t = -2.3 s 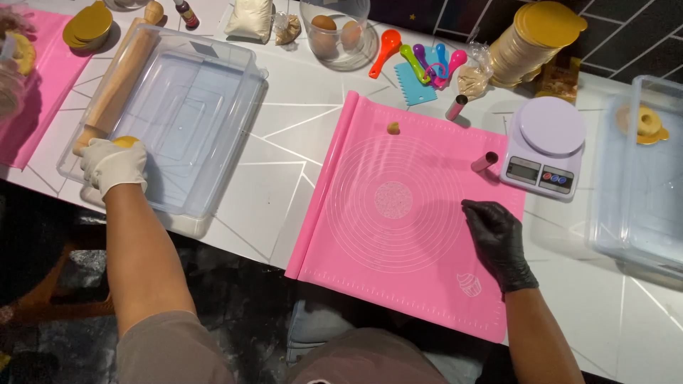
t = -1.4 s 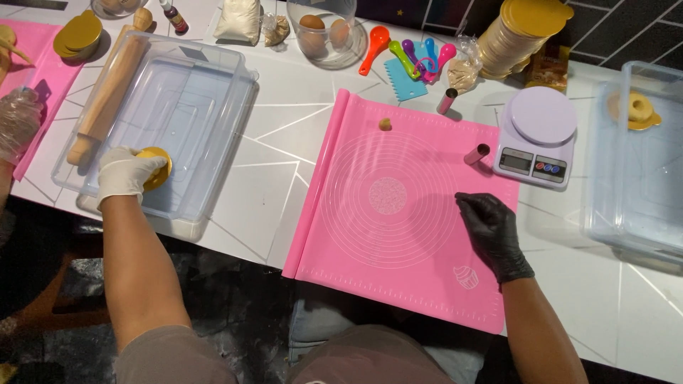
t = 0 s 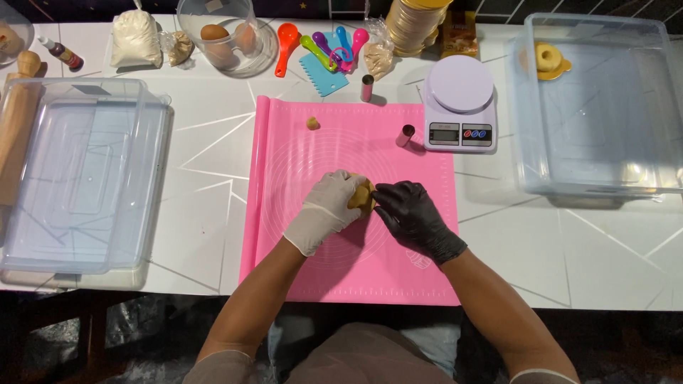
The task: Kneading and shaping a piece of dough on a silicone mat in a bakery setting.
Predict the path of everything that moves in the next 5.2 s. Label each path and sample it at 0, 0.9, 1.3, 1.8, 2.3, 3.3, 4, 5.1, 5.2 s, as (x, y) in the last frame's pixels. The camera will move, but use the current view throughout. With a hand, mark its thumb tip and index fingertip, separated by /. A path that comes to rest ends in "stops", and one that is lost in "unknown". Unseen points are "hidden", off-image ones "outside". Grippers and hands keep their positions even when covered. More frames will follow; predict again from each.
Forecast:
yellow dough piece: (361, 194) (365, 188) (368, 193) (368, 190) (374, 188) (373, 193) (373, 171) (373, 173) (373, 178)
left hand: (360, 215)/(366, 180) (362, 184)/(362, 168) (388, 202)/(381, 177) (388, 197)/(380, 169) (371, 208)/(372, 158) (382, 220)/(376, 171) (385, 188)/(380, 152) (369, 179)/(365, 157) (373, 183)/(370, 162)
right hand: (377, 207)/(372, 197) (376, 210)/(382, 173) (363, 216)/(369, 179) (358, 209)/(365, 177) (368, 208)/(381, 165) (374, 206)/(381, 176) (376, 185)/(383, 156) (377, 178)/(381, 161) (376, 183)/(379, 166)

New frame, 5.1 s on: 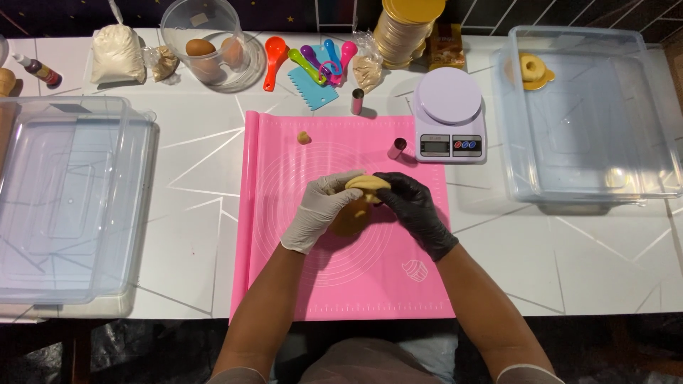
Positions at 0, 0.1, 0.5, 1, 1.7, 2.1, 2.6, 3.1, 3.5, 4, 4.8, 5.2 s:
left hand: (363, 192)/(358, 169) (367, 196)/(363, 175) (376, 205)/(360, 162) (377, 209)/(367, 169) (371, 196)/(350, 152) (367, 191)/(360, 162) (381, 212)/(365, 168) (377, 196)/(370, 163) (364, 195)/(367, 171) (372, 203)/(367, 164) (375, 197)/(372, 175) (370, 193)/(367, 172)
right hand: (371, 191)/(375, 173) (370, 196)/(372, 178) (375, 193)/(377, 168) (372, 198)/(375, 174) (383, 191)/(388, 173) (384, 187)/(387, 167) (377, 199)/(384, 173) (370, 205)/(378, 172) (372, 201)/(379, 176) (375, 202)/(380, 166) (374, 199)/(380, 181) (372, 196)/(374, 178)

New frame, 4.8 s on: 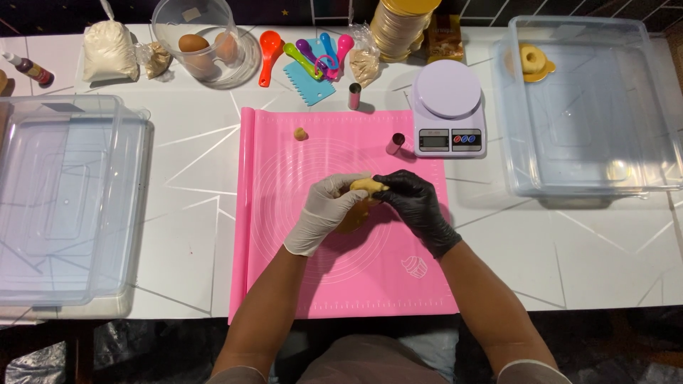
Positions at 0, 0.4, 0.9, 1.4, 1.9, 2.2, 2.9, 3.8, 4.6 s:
left hand: (374, 193)/(370, 171) (368, 189)/(365, 168) (369, 202)/(360, 167) (378, 213)/(368, 161) (372, 192)/(364, 170) (370, 198)/(361, 163) (375, 202)/(362, 164) (367, 200)/(356, 166) (371, 200)/(359, 161)
right hand: (373, 195)/(378, 177) (370, 193)/(372, 174) (368, 206)/(371, 168) (380, 187)/(383, 171) (367, 200)/(374, 173) (379, 183)/(381, 165) (371, 195)/(376, 173) (378, 194)/(383, 176) (382, 186)/(386, 169)

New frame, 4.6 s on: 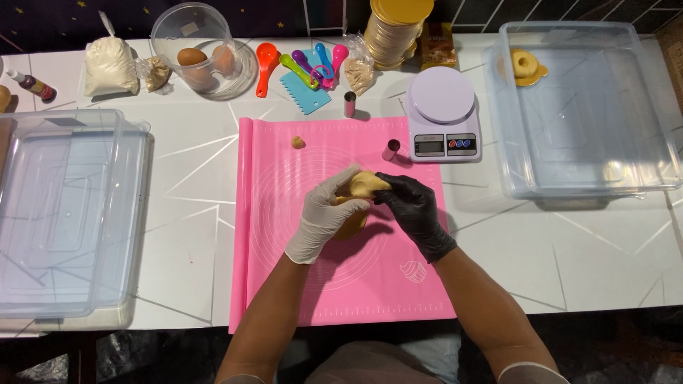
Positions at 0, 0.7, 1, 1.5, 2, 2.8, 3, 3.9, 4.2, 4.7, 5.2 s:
yellow dough piece: (367, 185) (365, 187) (364, 191) (362, 201) (366, 188) (363, 193) (367, 191) (372, 182) (364, 191) stops
left hand: (368, 205)/(356, 167) (366, 198)/(356, 171) (371, 211)/(358, 174) (364, 201)/(361, 180) (371, 212)/(358, 172) stops
right hand: (379, 192)/(383, 175) (379, 192)/(379, 174) (375, 195)/(378, 183) (362, 222)/(363, 190) (377, 202)/(382, 182) (369, 202)/(369, 184) (378, 195)/(379, 180) (379, 191)/(386, 176) (368, 201)/(372, 186) (369, 201)/(372, 179) (363, 207)/(367, 179)

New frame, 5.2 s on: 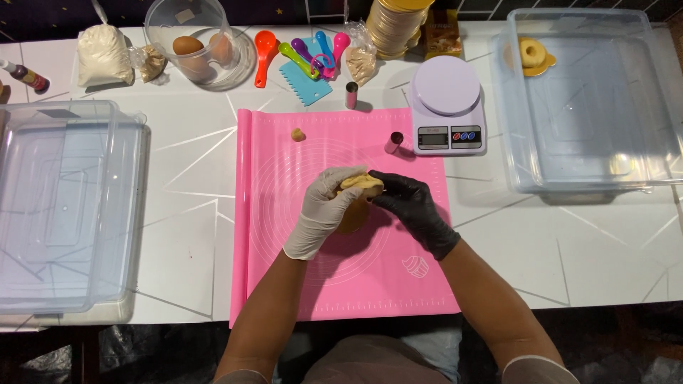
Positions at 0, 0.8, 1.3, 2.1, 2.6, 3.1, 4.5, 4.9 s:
left hand: (365, 188)/(359, 165) (367, 186)/(365, 168) (378, 205)/(371, 169) (373, 201)/(360, 166) (378, 201)/(373, 179) (375, 197)/(363, 164) (370, 193)/(363, 168) (378, 189)/(374, 171)
right hand: (364, 201)/(369, 173) (371, 202)/(378, 174) (375, 194)/(378, 176) (384, 192)/(386, 178) (377, 194)/(374, 185) (387, 182)/(388, 167) (379, 192)/(382, 182) (370, 202)/(376, 172)

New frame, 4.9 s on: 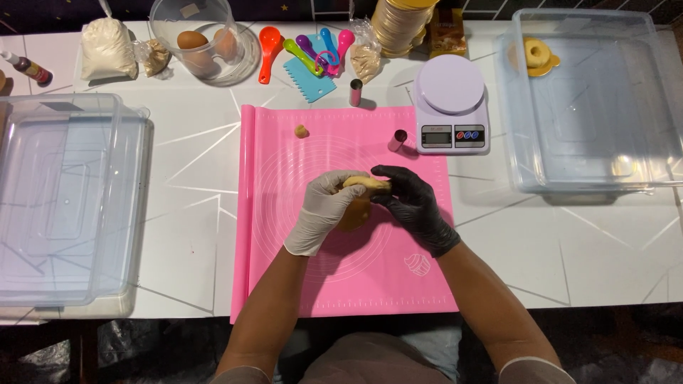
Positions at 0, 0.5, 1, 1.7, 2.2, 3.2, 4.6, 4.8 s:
yellow dough piece: (366, 185) (374, 188) (379, 190) (376, 184) (372, 188) (365, 190) (369, 190) (366, 182)
left hand: (381, 187)/(377, 168) (378, 201)/(375, 174) (375, 192)/(376, 173) (371, 197)/(357, 155) (369, 194)/(363, 172) (368, 189)/(365, 176) (369, 201)/(366, 171) (364, 193)/(356, 169)
right hand: (373, 199)/(379, 170) (385, 188)/(385, 178) (392, 180)/(391, 175) (371, 196)/(379, 173) (374, 199)/(380, 175) (368, 200)/(370, 177) (382, 189)/(387, 164) (377, 194)/(387, 162)

